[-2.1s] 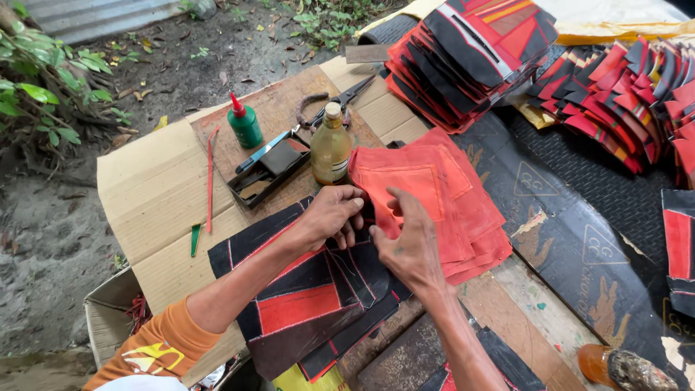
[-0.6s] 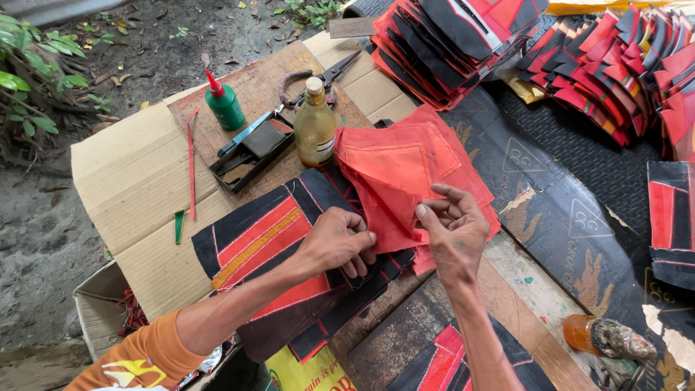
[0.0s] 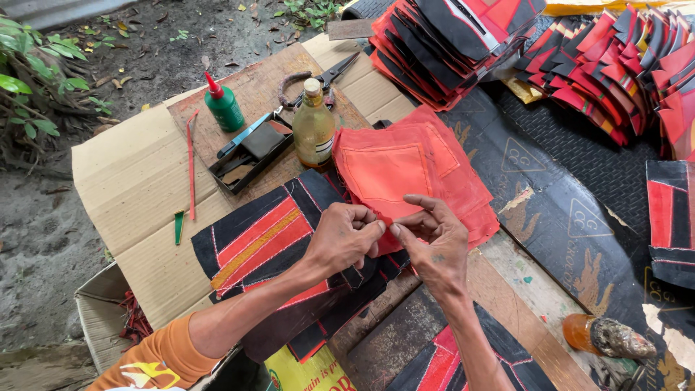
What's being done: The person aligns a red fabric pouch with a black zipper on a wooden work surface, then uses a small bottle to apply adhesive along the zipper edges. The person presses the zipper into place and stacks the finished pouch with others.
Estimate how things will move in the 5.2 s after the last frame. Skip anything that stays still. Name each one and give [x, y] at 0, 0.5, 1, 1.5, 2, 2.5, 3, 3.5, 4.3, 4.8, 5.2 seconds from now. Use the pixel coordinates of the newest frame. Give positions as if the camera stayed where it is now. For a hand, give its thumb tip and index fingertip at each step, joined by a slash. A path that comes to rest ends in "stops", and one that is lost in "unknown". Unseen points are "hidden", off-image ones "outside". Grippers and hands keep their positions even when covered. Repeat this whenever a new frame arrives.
red fabric pouch panel with black zipper: [391, 182] [416, 178] [402, 166] [605, 156] outside outside outside outside outside outside outside
left hand: [384, 223]/[378, 238] [357, 236]/[352, 249] [403, 223]/[405, 211] [403, 210]/[398, 178] [485, 257]/[516, 299] [503, 327]/[507, 299] [498, 319]/[503, 298] [499, 315]/[499, 299] outside outside outside/[413, 346]
right hand: [395, 228]/[408, 197] [468, 166]/[479, 152] [411, 172]/[428, 133] [601, 154]/[668, 113] outside outside outside outside outside outside outside

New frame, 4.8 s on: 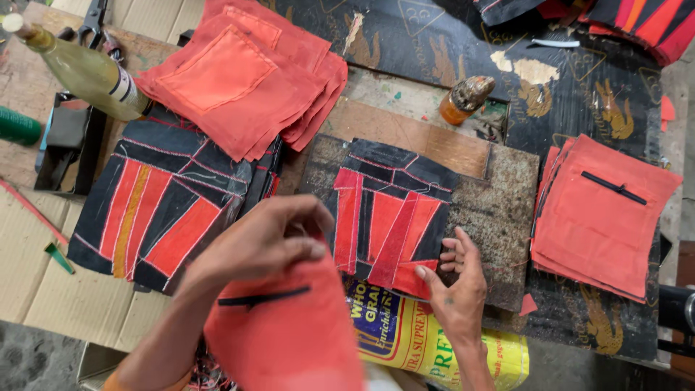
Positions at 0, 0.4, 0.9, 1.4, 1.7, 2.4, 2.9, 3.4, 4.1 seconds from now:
red fabric pouch panel with black zipper: [285, 331] [319, 309] [394, 289] [392, 248] [391, 243] [394, 309] [387, 264] [387, 264] [395, 242]
left hand: [320, 252]/[329, 230] [327, 255]/[331, 206] [360, 283]/[384, 223] [358, 200]/[352, 173] [359, 188]/[353, 162] [344, 259]/[351, 229] [343, 215]/[337, 192] [342, 211]/[335, 189] [350, 189]/[341, 164]
right hand: [418, 270]/[459, 229] [430, 269]/[472, 230] [438, 284]/[457, 242] [449, 235]/[470, 211] [453, 226]/[474, 202] [466, 293]/[476, 255] [446, 250]/[467, 227] [447, 247]/[466, 227] [455, 224]/[477, 202]

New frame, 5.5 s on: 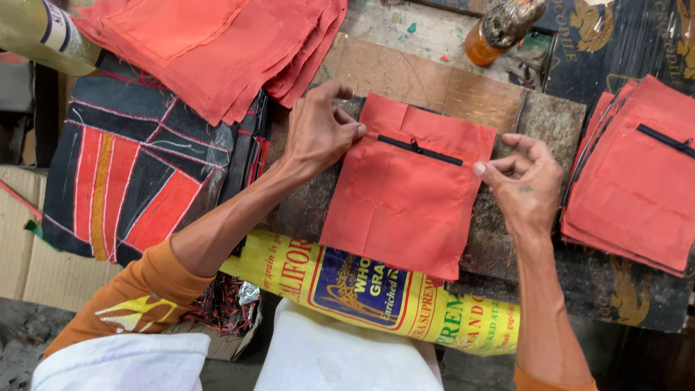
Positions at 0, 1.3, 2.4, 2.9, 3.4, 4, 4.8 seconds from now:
left hand: [359, 127]/[349, 95] [356, 143]/[342, 110] [352, 143]/[334, 119] [355, 143]/[336, 122] [356, 146]/[336, 126] [356, 144]/[342, 126] [343, 149]/[348, 126]
right hand: [478, 167]/[506, 139] [478, 182]/[512, 154] [477, 180]/[513, 158] [477, 181]/[513, 162] [477, 182]/[512, 168] [476, 181]/[507, 170] [509, 179]/[528, 170]

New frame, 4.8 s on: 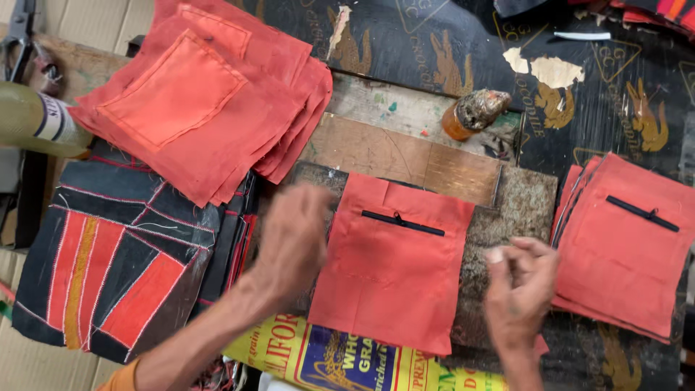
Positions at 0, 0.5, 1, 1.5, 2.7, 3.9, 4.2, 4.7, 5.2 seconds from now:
red fabric pouch panel with black zipper: [393, 263] [393, 263] [393, 263] [393, 263] [393, 265] [392, 283] [388, 286] [394, 281] [397, 281]
left hand: [330, 219]/[334, 197] [362, 256]/[356, 214] [363, 256]/[355, 223] [380, 170]/[379, 160] [361, 190]/[362, 164] [359, 219]/[359, 208] [357, 220]/[361, 212] [363, 208]/[358, 184] [362, 204]/[355, 185]
right hand: [491, 247]/[508, 239] [457, 282]/[457, 234] [459, 283]/[460, 236] [451, 267]/[457, 232] [385, 244]/[376, 211] [446, 232]/[462, 193] [426, 241]/[424, 200] [459, 232]/[473, 200] [471, 233]/[487, 204]

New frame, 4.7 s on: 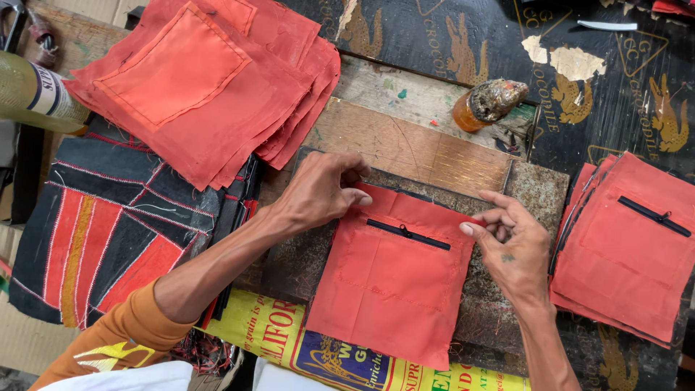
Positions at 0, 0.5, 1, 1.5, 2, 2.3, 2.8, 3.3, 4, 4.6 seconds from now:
left hand: [366, 198]/[362, 173] [366, 194]/[359, 174] [365, 194]/[358, 174] [364, 196]/[356, 175] [360, 194]/[354, 163] [335, 153]/[347, 133] [392, 248]/[381, 190] [408, 249]/[417, 207] [397, 249]/[390, 201] [428, 251]/[442, 211]
right hand: [463, 227]/[480, 195] [475, 228]/[494, 200] [475, 229]/[500, 205] [474, 230]/[500, 210] [469, 231]/[503, 213] [504, 216]/[529, 209] [434, 247]/[450, 206] [434, 256]/[452, 215] [469, 244]/[499, 206] [454, 250]/[479, 215]

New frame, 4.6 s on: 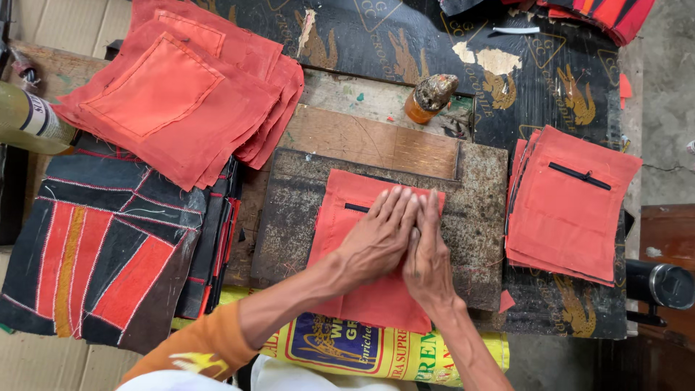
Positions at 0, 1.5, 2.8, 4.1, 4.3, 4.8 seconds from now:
red fabric pouch panel with black zipper: [376, 250] [371, 259] [362, 251] stops
left hand: [401, 236]/[408, 198] [359, 227]/[352, 201] [420, 223]/[420, 229] [387, 245]/[399, 209] stops
right hand: [422, 228]/[438, 193] [418, 238]/[454, 195] [435, 225]/[456, 183] [401, 251]/[408, 216] [403, 247]/[411, 208] [435, 219]/[453, 180]

